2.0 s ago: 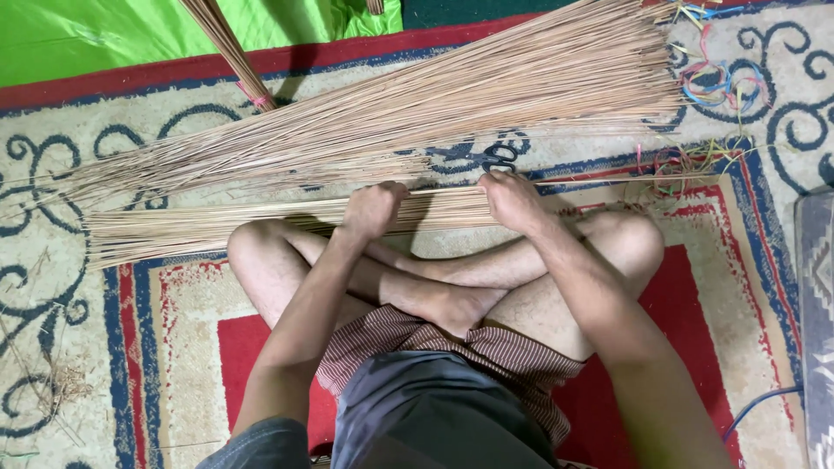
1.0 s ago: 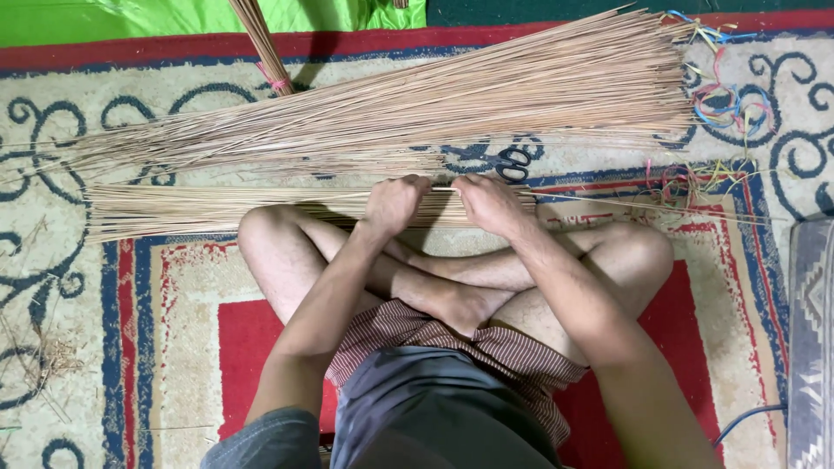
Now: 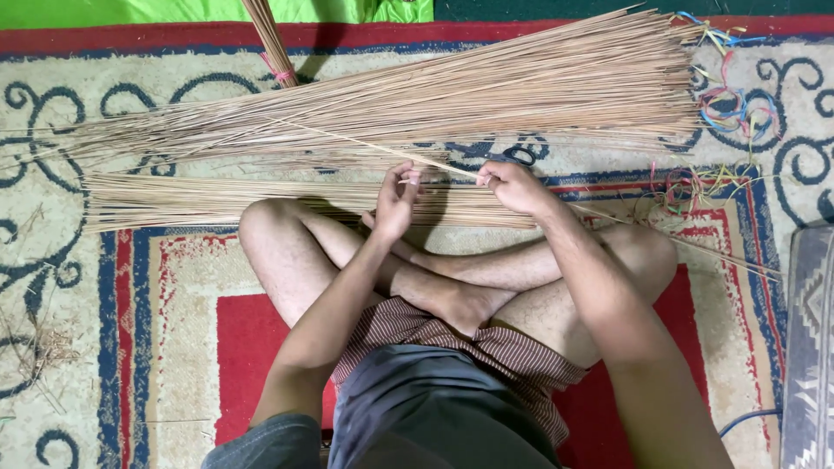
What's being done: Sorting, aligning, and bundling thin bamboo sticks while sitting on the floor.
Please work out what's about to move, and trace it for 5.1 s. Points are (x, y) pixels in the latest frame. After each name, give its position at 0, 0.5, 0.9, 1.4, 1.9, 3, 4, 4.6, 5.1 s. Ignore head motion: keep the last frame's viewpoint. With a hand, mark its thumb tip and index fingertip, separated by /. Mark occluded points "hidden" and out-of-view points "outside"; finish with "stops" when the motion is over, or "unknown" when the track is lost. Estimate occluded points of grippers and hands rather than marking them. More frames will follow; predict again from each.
black-handled scissors: (502, 156) (502, 156) (507, 158) (503, 159) (465, 150) (408, 164) (480, 147) stops
thin bamboo stick: (521, 189) (517, 201) (512, 212) (496, 205) (492, 207) (482, 214) (526, 224) (508, 219) (553, 211)
left hand: (414, 180)/(409, 164) (393, 166)/(392, 153) (386, 178)/(385, 170) (388, 177)/(389, 168) (393, 176)/(394, 164) (399, 181)/(404, 171) (398, 183)/(400, 172) (393, 185)/(394, 176) (358, 163)/(357, 152)
right hand: (489, 182)/(480, 185) (485, 201)/(475, 204) (513, 166)/(516, 156) (526, 172)/(530, 162) (470, 177)/(495, 163) (428, 178)/(443, 154) (499, 170)/(504, 160) (486, 165)/(491, 162) (480, 197)/(480, 204)

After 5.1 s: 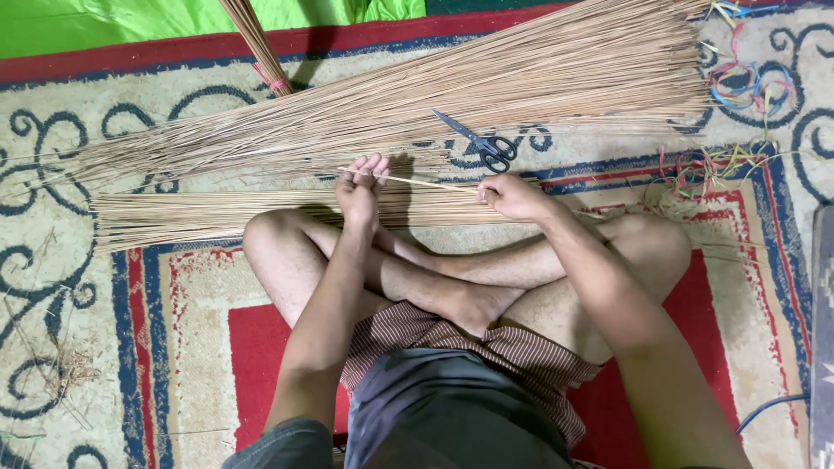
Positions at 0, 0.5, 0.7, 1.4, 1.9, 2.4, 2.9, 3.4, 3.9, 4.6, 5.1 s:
thin bamboo stick: (560, 206) (550, 191) (537, 190) (495, 187) (454, 188) (424, 192) (359, 194) (341, 200) (340, 199) (341, 197) (333, 195)
left hand: (363, 170)/(362, 159) (431, 192)/(436, 189) (423, 193)/(425, 191) (431, 194)/(434, 190) (388, 196)/(387, 192) (406, 196)/(403, 196) (425, 197)/(426, 195) (402, 194)/(400, 195) (413, 202)/(412, 205) (412, 205)/(407, 202) (408, 205)/(405, 194)
right hand: (486, 196)/(486, 203) (458, 192)/(456, 193) (462, 194)/(457, 193) (460, 190)/(460, 185) (497, 190)/(498, 187) (494, 195)/(497, 192) (469, 195)/(471, 195) (537, 192)/(536, 182) (544, 199)/(544, 194) (545, 201)/(547, 197) (543, 202)/(542, 193)

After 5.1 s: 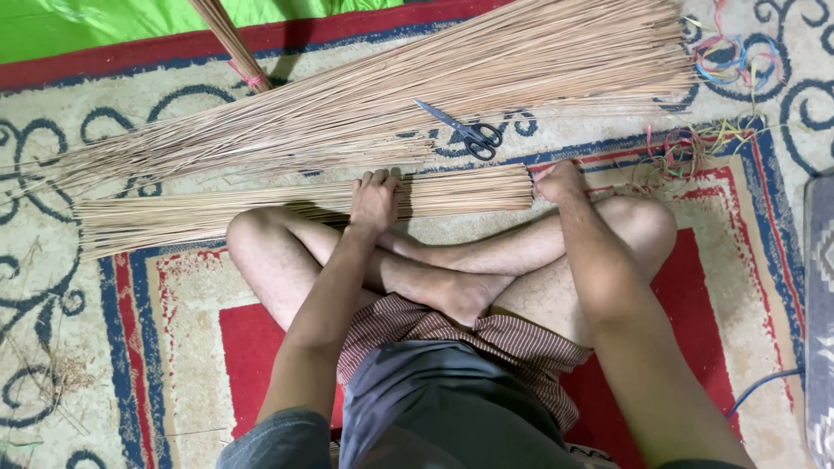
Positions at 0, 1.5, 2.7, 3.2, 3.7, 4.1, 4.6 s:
black-handled scissors: (465, 132) (452, 132) (486, 147) stops
thin bamboo stick: hidden hidden (396, 141) (415, 145) (433, 171) (413, 175) (396, 177)
left hand: (400, 199)/(396, 187) (342, 172)/(341, 162) (351, 179)/(346, 158) (369, 173)/(371, 155) (390, 176)/(393, 174) (377, 186)/(374, 181) (385, 184)/(386, 186)
right hand: (537, 189)/(536, 180) (471, 148)/(469, 136) (440, 142)/(441, 139) (444, 146)/(446, 144) (461, 174)/(460, 171) (469, 175)/(467, 171) (468, 177)/(466, 172)

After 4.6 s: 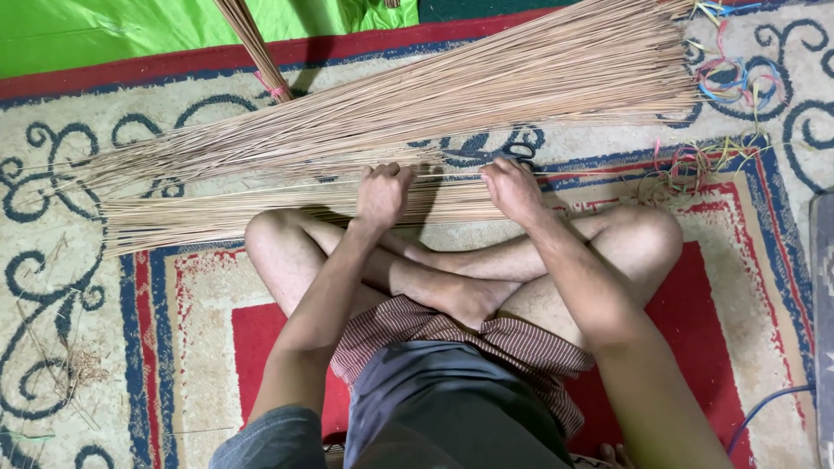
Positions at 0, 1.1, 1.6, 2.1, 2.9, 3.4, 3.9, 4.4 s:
thin bamboo stick: (417, 176) (340, 171) (339, 187) stops
left hand: (408, 181)/(408, 183) (401, 168)/(401, 168) (411, 183)/(409, 178) (412, 188)/(410, 185) (411, 189)/(407, 188) (409, 189)/(405, 186) stops
right hand: (486, 178)/(484, 173) (538, 170)/(533, 168) (538, 182)/(535, 184) (538, 183)/(533, 188) (535, 183)/(536, 180) stops

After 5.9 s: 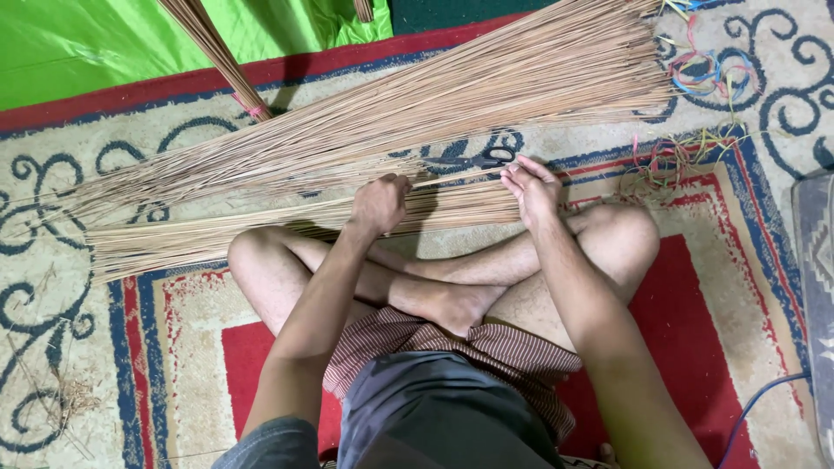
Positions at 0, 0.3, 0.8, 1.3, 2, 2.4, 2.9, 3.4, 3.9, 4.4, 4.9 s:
thin bamboo stick: (313, 207) (331, 206) (362, 202) (367, 204) (364, 201) (367, 196) (378, 195) (401, 183) (419, 188) (435, 184) (440, 183)
left hand: (399, 195)/(404, 195) (402, 196)/(410, 196) (404, 200)/(413, 201) (412, 202)/(415, 202) (416, 203)/(413, 206) (417, 200)/(414, 203) (411, 203)/(415, 204) (411, 194)/(413, 193) stops
right hand: (515, 167)/(521, 157) (514, 168)/(520, 158) (469, 187)/(465, 170) (461, 194)/(459, 194) (450, 199)/(449, 200) (451, 193)/(449, 197) (455, 191)/(455, 197) (444, 182)/(441, 187) (449, 189)/(448, 192) (441, 189)/(437, 192) (438, 188)/(435, 192)

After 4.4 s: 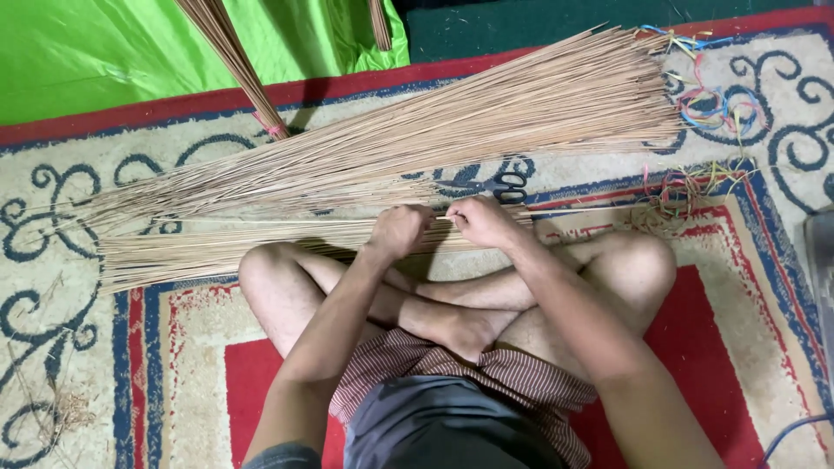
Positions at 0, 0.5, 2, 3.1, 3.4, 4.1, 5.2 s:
thin bamboo stick: (450, 216) (455, 215) (491, 221) (516, 211) (526, 208) (533, 215) (541, 229)
left hand: (424, 224)/(426, 225) (422, 223)/(428, 224) (421, 230)/(427, 234) (413, 220)/(418, 224) (396, 225)/(405, 227) (404, 222)/(408, 212) (386, 216)/(390, 208)
right hand: (456, 221)/(452, 224) (453, 220)/(450, 224) (458, 226)/(454, 229) (458, 222)/(453, 223) (471, 217)/(466, 221) (457, 214)/(449, 218) (509, 201)/(513, 189)

